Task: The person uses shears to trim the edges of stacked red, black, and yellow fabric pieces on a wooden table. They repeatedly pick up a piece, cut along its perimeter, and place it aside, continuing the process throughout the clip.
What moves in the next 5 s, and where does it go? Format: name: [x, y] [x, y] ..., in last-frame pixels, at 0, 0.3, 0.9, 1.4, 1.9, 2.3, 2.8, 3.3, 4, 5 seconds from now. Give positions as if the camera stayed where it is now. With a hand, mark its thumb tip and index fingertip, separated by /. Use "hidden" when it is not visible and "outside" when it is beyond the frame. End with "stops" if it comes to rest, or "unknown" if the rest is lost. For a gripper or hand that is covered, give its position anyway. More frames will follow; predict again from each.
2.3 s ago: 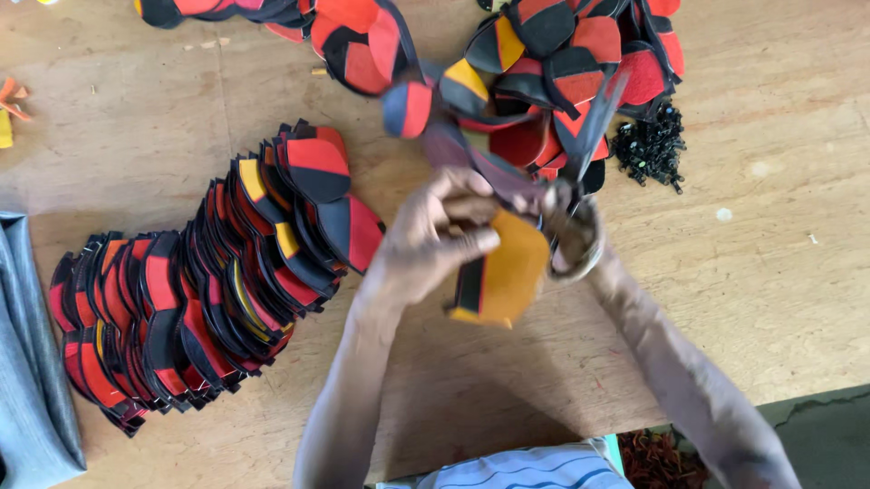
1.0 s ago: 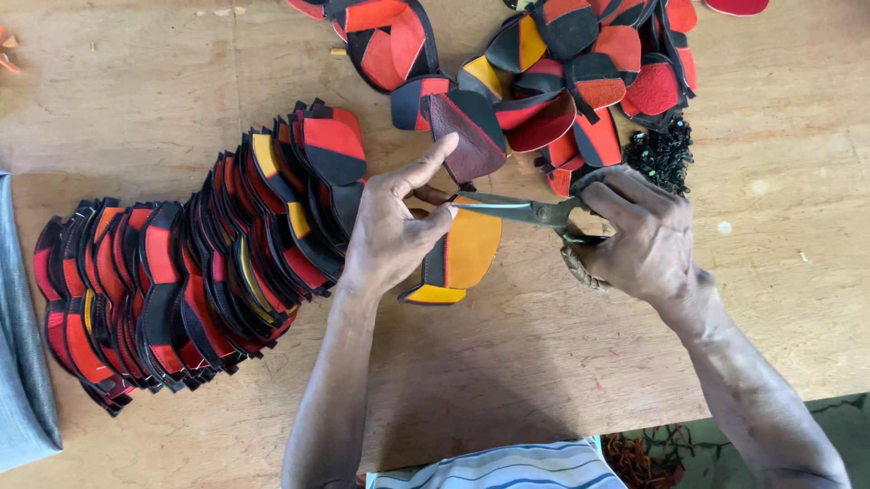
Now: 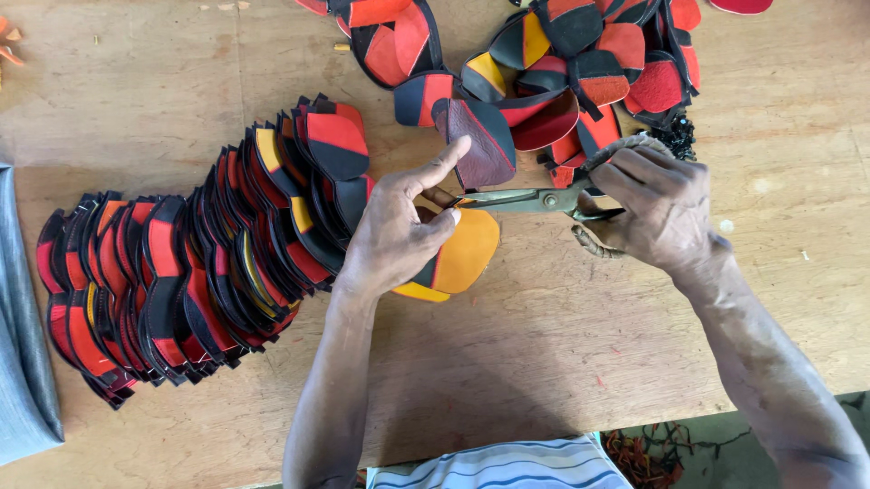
large metal shears with wrapped handles: [560, 200] [570, 176] [565, 180] [562, 179] [575, 205] [575, 199] [566, 204] [599, 192] [527, 236] [557, 177]
yellow and black two-lobed piece: [459, 255] [459, 247] [465, 247] [463, 246] [457, 241] [460, 235] [466, 236] [485, 255] [367, 211] [347, 188]
purple and dark green two-lobed piece: [481, 139] [475, 132] [479, 132] [478, 131] [470, 132] [479, 138] [476, 134] [500, 140] [466, 240] [472, 262]
cream and red two-lobed piece: hidden hidden hidden hidden hidden hidden hidden hidden [480, 156] [469, 132]
left hand: [451, 219]/[465, 137] [453, 214]/[453, 131] [455, 215]/[453, 131] [454, 216]/[447, 130] [448, 216]/[442, 125] [456, 212]/[450, 128] [461, 217]/[450, 125] [475, 238]/[474, 137] [349, 127]/[334, 85] [465, 209]/[467, 137]
right hand: [590, 201]/[603, 183] [599, 187]/[617, 175] [600, 176]/[619, 167] [595, 183]/[615, 171] [584, 226]/[601, 207] [578, 219]/[589, 198] [568, 231]/[582, 211] [580, 216]/[587, 208] [498, 272]/[512, 260] [543, 194]/[573, 173]

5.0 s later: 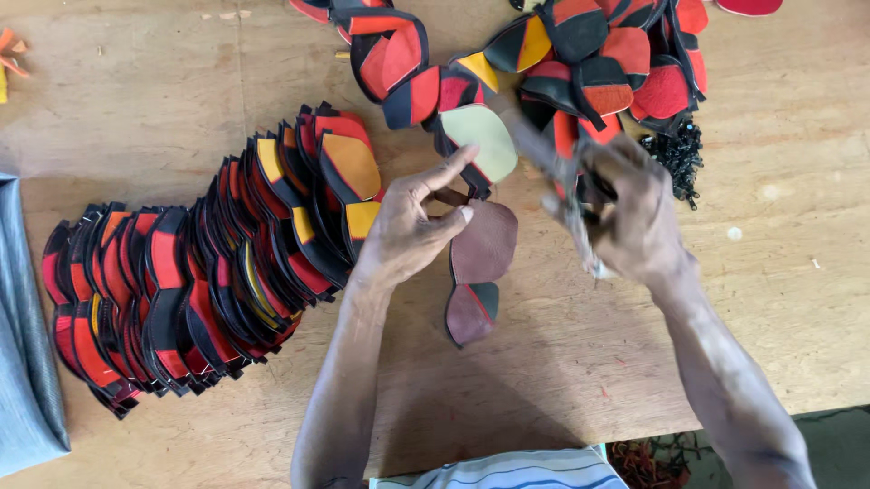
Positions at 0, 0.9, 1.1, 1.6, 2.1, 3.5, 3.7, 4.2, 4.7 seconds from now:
large metal shears with wrapped handles: [564, 183] [558, 224] [557, 224] [582, 194] [567, 202] [593, 208] [584, 220] [591, 219] [572, 225]
purple and dark green two-lobed piece: [478, 269] [477, 278] [478, 278] [469, 267] [479, 269] [467, 251] [469, 248] [462, 258] [455, 262]
left hand: [471, 215]/[474, 143] [469, 237]/[461, 140] [470, 239]/[462, 140] [463, 232]/[453, 132] [469, 236]/[461, 135] [466, 221]/[455, 135] [467, 224]/[460, 135] [477, 232]/[472, 151] [475, 230]/[476, 148]
right hand: [550, 200]/[581, 179] [580, 239]/[593, 209] [580, 237]/[597, 214] [607, 213]/[621, 189] [597, 215]/[616, 198] [619, 232]/[624, 200] [610, 242]/[619, 219] [582, 244]/[610, 228] [575, 252]/[601, 229]

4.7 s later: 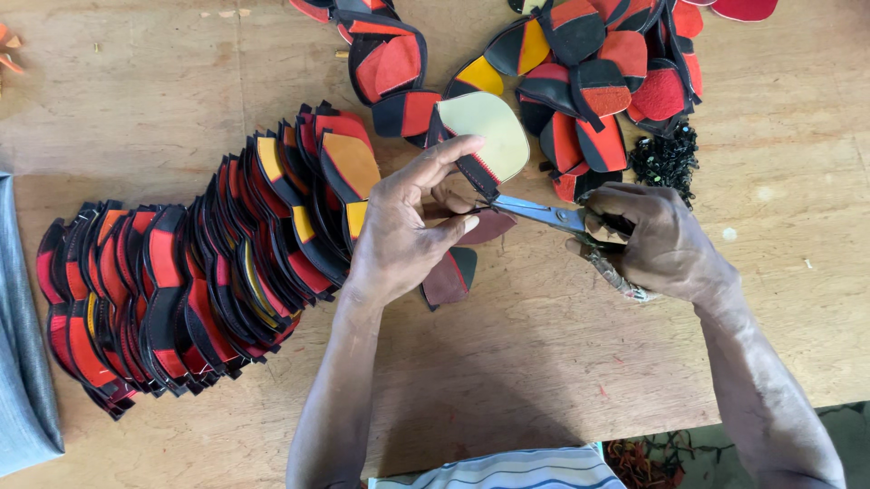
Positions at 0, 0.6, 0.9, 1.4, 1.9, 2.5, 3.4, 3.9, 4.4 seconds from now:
large metal shears with wrapped handles: [571, 220] [600, 209] [655, 137] [553, 240] [552, 258] [618, 125] [587, 220] stops
purple and dark green two-lobed piece: [459, 255] [457, 250] [535, 350] [360, 193] [365, 188] stops
cream and red two-lobed piece: [483, 136] [475, 130] [578, 225] [508, 280] [504, 290] [516, 279] [479, 274] stops
red and black two-lobed piece: hidden hidden [438, 163] [438, 163] [445, 164] [528, 150] [492, 152] [497, 156] [506, 161]
left hand: [475, 224]/[477, 141] [474, 229]/[472, 131] [540, 312]/[576, 232] [388, 161]/[383, 149] [490, 231]/[460, 210] [515, 255]/[529, 189] [471, 231]/[493, 154] [469, 234]/[493, 157] [472, 241]/[491, 151]
right hand: [574, 247]/[600, 224] [587, 239]/[605, 225] [597, 210]/[607, 193] [518, 283]/[539, 270] [526, 296]/[545, 285] [530, 177]/[566, 159] [621, 243]/[629, 210] [626, 237]/[628, 207] [621, 224]/[625, 199]

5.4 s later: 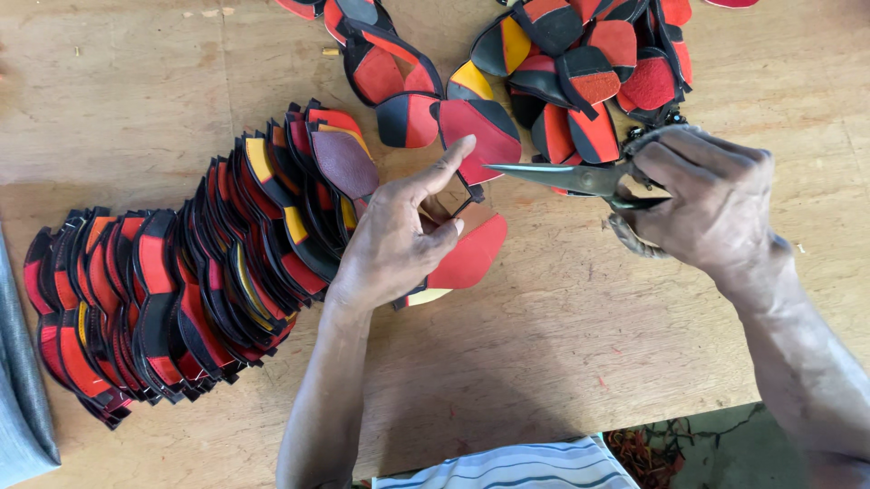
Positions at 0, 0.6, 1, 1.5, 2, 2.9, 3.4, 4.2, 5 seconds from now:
large metal shears with wrapped handles: [595, 181] [576, 204] [573, 210] [571, 217] [638, 174] [549, 209] [523, 211] [586, 6] [597, 141]
cream and red two-lobed piece: [465, 261] [462, 261] [454, 267] [467, 267] [481, 291] [331, 135] [361, 173] stops
red and black two-lobed piece: [480, 137] [485, 138] [486, 141] [494, 151] [518, 175] [476, 221] [439, 256] [472, 299] [485, 245]
chain of orange-red and black pieces: hidden hidden hidden hidden [399, 117] [399, 117] [399, 117] [518, 121] [542, 147]
left hand: [455, 229]/[466, 135] [462, 230]/[473, 134] [461, 234]/[475, 134] [463, 244]/[480, 148] [493, 268]/[515, 169] [385, 208]/[358, 142] [440, 189]/[430, 158] [494, 252]/[501, 206] [479, 211]/[488, 172]
right hand: [631, 195]/[644, 170] [577, 238]/[592, 202] [581, 235]/[591, 202] [580, 245]/[598, 213] [619, 216]/[609, 206] [504, 263]/[521, 251] [492, 211]/[495, 215] outside/[588, 3] [564, 168]/[554, 163]

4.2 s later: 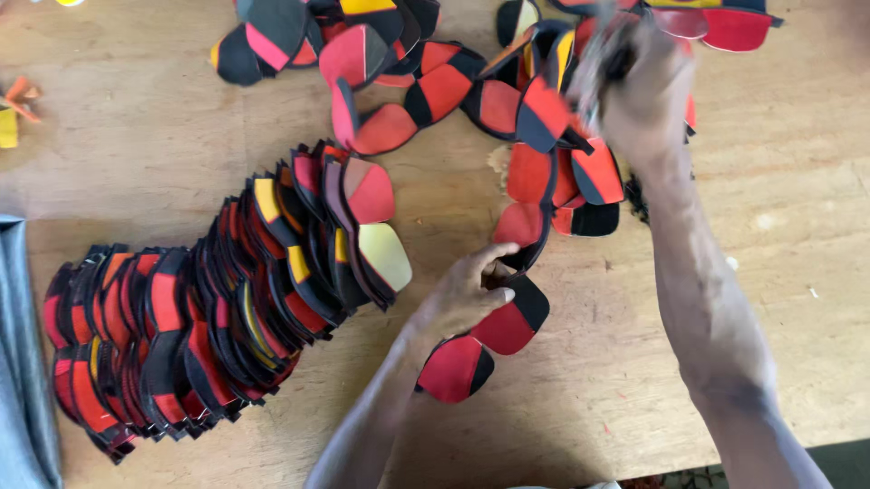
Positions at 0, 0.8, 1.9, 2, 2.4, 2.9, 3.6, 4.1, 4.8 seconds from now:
large metal shears with wrapped handles: [595, 75] [608, 193] [605, 207] [590, 241] [592, 263] [593, 258] [592, 255] [587, 264] [618, 227]
red and black two-lobed piece: [487, 340] [500, 289] [514, 294] [510, 292] [507, 293] [505, 293] [507, 298] [508, 301] [504, 294]
chain of orange-red and black pieces: [533, 174] [555, 200] [513, 159] [509, 156] [511, 158] [506, 159] [513, 165] [521, 175] [523, 174]
left hand: [509, 294]/[516, 249] [495, 258]/[504, 221] [498, 253]/[507, 197] [493, 254]/[502, 193] [494, 258]/[500, 185] [493, 255]/[496, 186] [493, 264]/[500, 195] [495, 276]/[501, 195] [492, 268]/[498, 190]
right hand: [606, 63]/[597, 72] [577, 217]/[568, 212] [584, 233]/[620, 229] [590, 262]/[620, 244] [632, 282]/[641, 254] [633, 277]/[645, 254] [619, 258]/[639, 244] [617, 257]/[634, 246] [653, 234]/[673, 225]

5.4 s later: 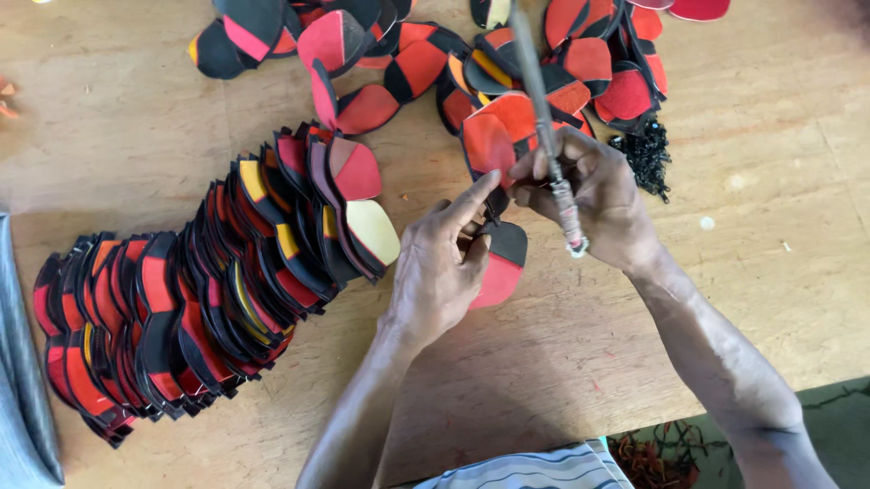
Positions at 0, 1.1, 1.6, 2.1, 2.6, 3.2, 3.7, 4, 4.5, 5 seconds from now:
large metal shears with wrapped handles: [551, 149] [519, 226] [521, 218] [505, 211] [577, 189] [577, 199] [595, 230] [573, 226] [554, 228] [605, 169]
red and black two-lobed piece: [498, 266] [497, 284] [499, 283] [500, 280] [475, 266] [475, 267] [465, 257] [467, 258] [469, 258] [504, 298]
chain of orange-red and black pieces: [496, 139] [491, 141] [487, 138] [488, 136] [489, 144] [486, 147] [479, 148] [486, 155] [492, 164] [535, 194]
left hand: [487, 240]/[497, 170] [490, 245]/[480, 168] [493, 246]/[480, 166] [482, 246]/[481, 165] [464, 242]/[464, 161] [463, 247]/[464, 163] [457, 240]/[451, 151] [458, 243]/[460, 160] [459, 249]/[469, 168] [494, 270]/[516, 198]
right hand: [510, 205]/[535, 178] [520, 226]/[518, 207] [521, 222]/[520, 199] [508, 210]/[525, 190] [578, 214]/[610, 181] [626, 216]/[626, 179] [601, 243]/[619, 222] [576, 254]/[590, 227] [573, 245]/[577, 220] [585, 210]/[573, 210]

